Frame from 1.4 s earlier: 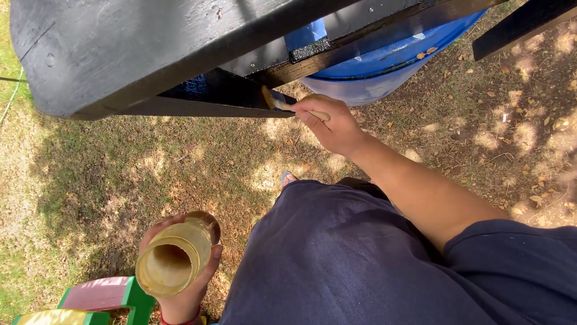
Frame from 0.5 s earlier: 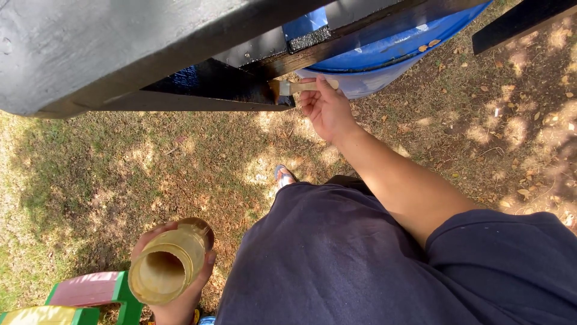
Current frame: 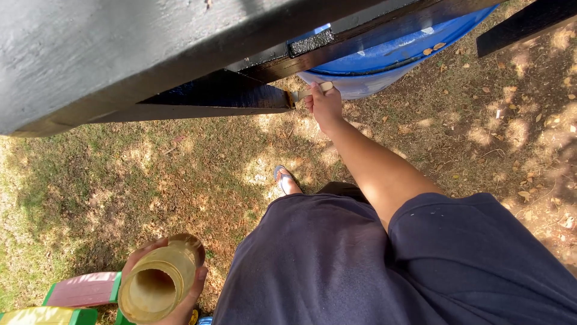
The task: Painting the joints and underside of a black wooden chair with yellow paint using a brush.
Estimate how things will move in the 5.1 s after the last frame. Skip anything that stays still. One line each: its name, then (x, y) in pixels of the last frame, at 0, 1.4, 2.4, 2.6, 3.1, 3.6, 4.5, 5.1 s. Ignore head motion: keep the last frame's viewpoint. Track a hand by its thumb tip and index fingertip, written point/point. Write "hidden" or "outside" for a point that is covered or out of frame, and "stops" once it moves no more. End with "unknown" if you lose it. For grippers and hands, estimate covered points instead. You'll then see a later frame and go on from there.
wooden-handled paintbrush: (309, 92) (308, 104) (309, 94) (313, 96) (303, 96) (310, 95) (310, 107) (299, 102)
glass jar of yellow paint: (161, 279) (187, 294) (201, 308) (196, 308) (203, 306) (204, 307) (203, 297) (208, 293)
left hand: (202, 267)/(156, 247) (221, 289)/(177, 264) (234, 303)/(186, 283) (235, 301)/(186, 279) (237, 303)/(194, 283) (236, 304)/(190, 280) (235, 296)/(192, 272) (242, 291)/(201, 263)
right hand: (313, 85)/(309, 89) (306, 96)/(305, 108) (314, 85)/(306, 90) (314, 91)/(311, 93) (312, 98)/(308, 94) (318, 86)/(310, 93) (319, 95)/(309, 104) (313, 99)/(308, 99)

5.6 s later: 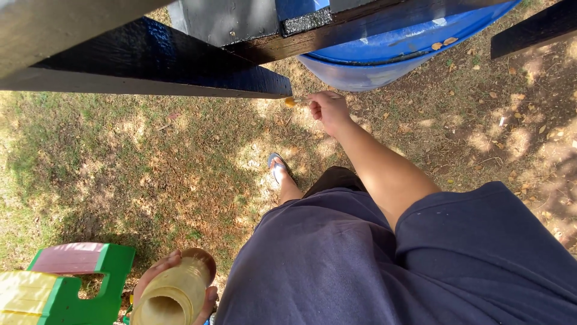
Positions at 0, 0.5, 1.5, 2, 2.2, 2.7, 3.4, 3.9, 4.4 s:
wooden-handled paintbrush: (308, 100) (308, 89) (301, 85) (273, 71) (225, 37) (293, 79) outside outside (259, 56)
glass jar of yellow paint: (173, 292) (175, 292) (171, 286) (180, 284) (177, 282) (166, 285) (155, 293) (153, 291) (161, 291)
left hand: (209, 291)/(170, 260) (208, 292)/(169, 261) (209, 286)/(165, 256) (220, 284)/(171, 253) (216, 282)/(166, 249) (207, 281)/(159, 250) (199, 287)/(149, 255) (199, 287)/(149, 253) (204, 287)/(154, 253)
right hand: (313, 96)/(308, 97) (314, 74)/(305, 84) (307, 80)/(296, 85) (287, 62)/(267, 63) (255, 18)/(223, 35) (300, 68)/(287, 73) outside outside/(227, 5) (273, 36)/(252, 48)

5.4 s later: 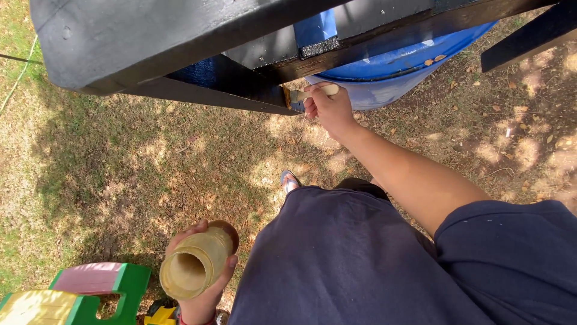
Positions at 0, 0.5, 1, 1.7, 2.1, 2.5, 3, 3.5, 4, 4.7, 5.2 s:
wooden-handled paintbrush: (308, 94) (311, 100) (314, 101) (280, 81) (337, 63) (283, 95) (298, 86) (466, 40) (297, 98) (336, 95) (459, 61)
glass jar of yellow paint: (197, 260) (181, 276) (176, 275) (185, 240) (170, 238) (172, 226) (171, 220) (171, 215) (166, 212) stops
left hand: (232, 258)/(193, 230) (217, 269)/(181, 246) (210, 274)/(171, 245) (219, 240)/(180, 212) (205, 238)/(167, 210) (204, 231)/(173, 200) (203, 226)/(172, 192) (204, 225)/(174, 189) (199, 226)/(173, 187) (196, 227)/(168, 186) (195, 226)/(167, 188)
right hand: (311, 87)/(304, 92) (310, 97)/(307, 99) (317, 95)/(309, 100) (281, 64)/(275, 86) (342, 74)/(326, 63) (293, 102)/(283, 91) (306, 104)/(301, 93) (451, 73)/(453, 52) (309, 120)/(304, 107) (353, 99)/(344, 87) (437, 89)/(445, 64)

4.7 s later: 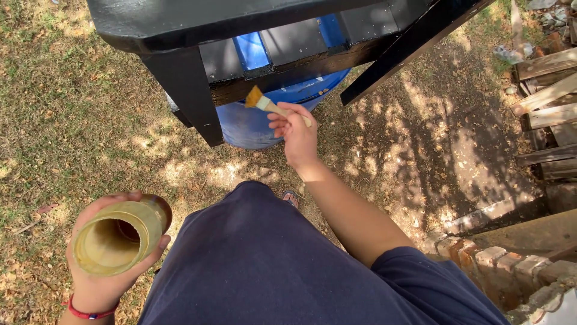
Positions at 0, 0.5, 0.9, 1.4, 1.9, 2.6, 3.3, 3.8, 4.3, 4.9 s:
wooden-handled paintbrush: (277, 109) (351, 82) (345, 77) (239, 130) (255, 108) (379, 85) (320, 93) (239, 133) (371, 163) (407, 89)
glass jar of yellow paint: (121, 236) (119, 238) (119, 242) (130, 243) (115, 254) (126, 244) (139, 248) (141, 250) (244, 214) (311, 192)
left hand: (167, 244)/(127, 201) (164, 245)/(124, 204) (165, 247)/(126, 206) (173, 250)/(127, 209) (162, 257)/(117, 218) (172, 248)/(127, 210) (184, 253)/(141, 212) (187, 255)/(145, 214) (279, 219)/(246, 181) (337, 203)/(307, 163)
right hand: (290, 111)/(282, 103) (342, 100)/(344, 84) (341, 94)/(339, 79) (254, 142)/(244, 129) (264, 122)/(257, 108) (384, 94)/(383, 86) (324, 101)/(318, 90) (248, 135)/(239, 127) (375, 164)/(369, 172) (410, 104)/(400, 100)

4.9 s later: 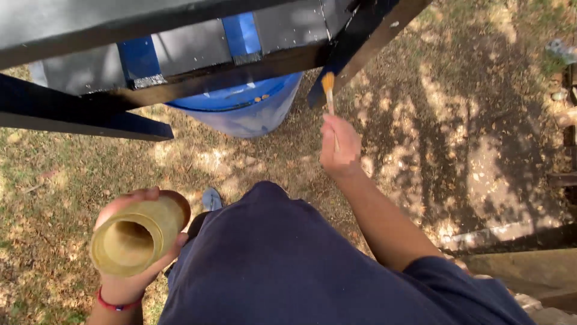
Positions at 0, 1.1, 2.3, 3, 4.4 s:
wooden-handled paintbrush: (331, 109) (331, 90) (342, 52) (375, 34) (444, 31)
glass jar of yellow paint: (138, 234) (146, 248) (143, 242) (152, 240) (142, 237)
left hand: (182, 244)/(142, 200) (187, 250)/(150, 214) (184, 247)/(147, 212) (191, 243)/(150, 204) (186, 241)/(142, 200)
right hand: (330, 128)/(324, 121) (326, 102)/(320, 107) (335, 70)/(328, 80) (367, 46)/(356, 52) (432, 65)/(434, 36)

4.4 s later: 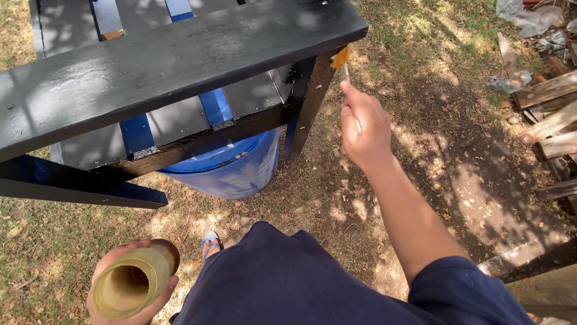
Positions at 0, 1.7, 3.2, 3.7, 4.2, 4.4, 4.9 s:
wooden-handled paintbrush: (348, 88) hidden outside outside outside outside outside
glass jar of yellow paint: (134, 280) outside outside outside outside outside outside
left hand: (174, 281)/(135, 246) outside outside outside outside outside outside

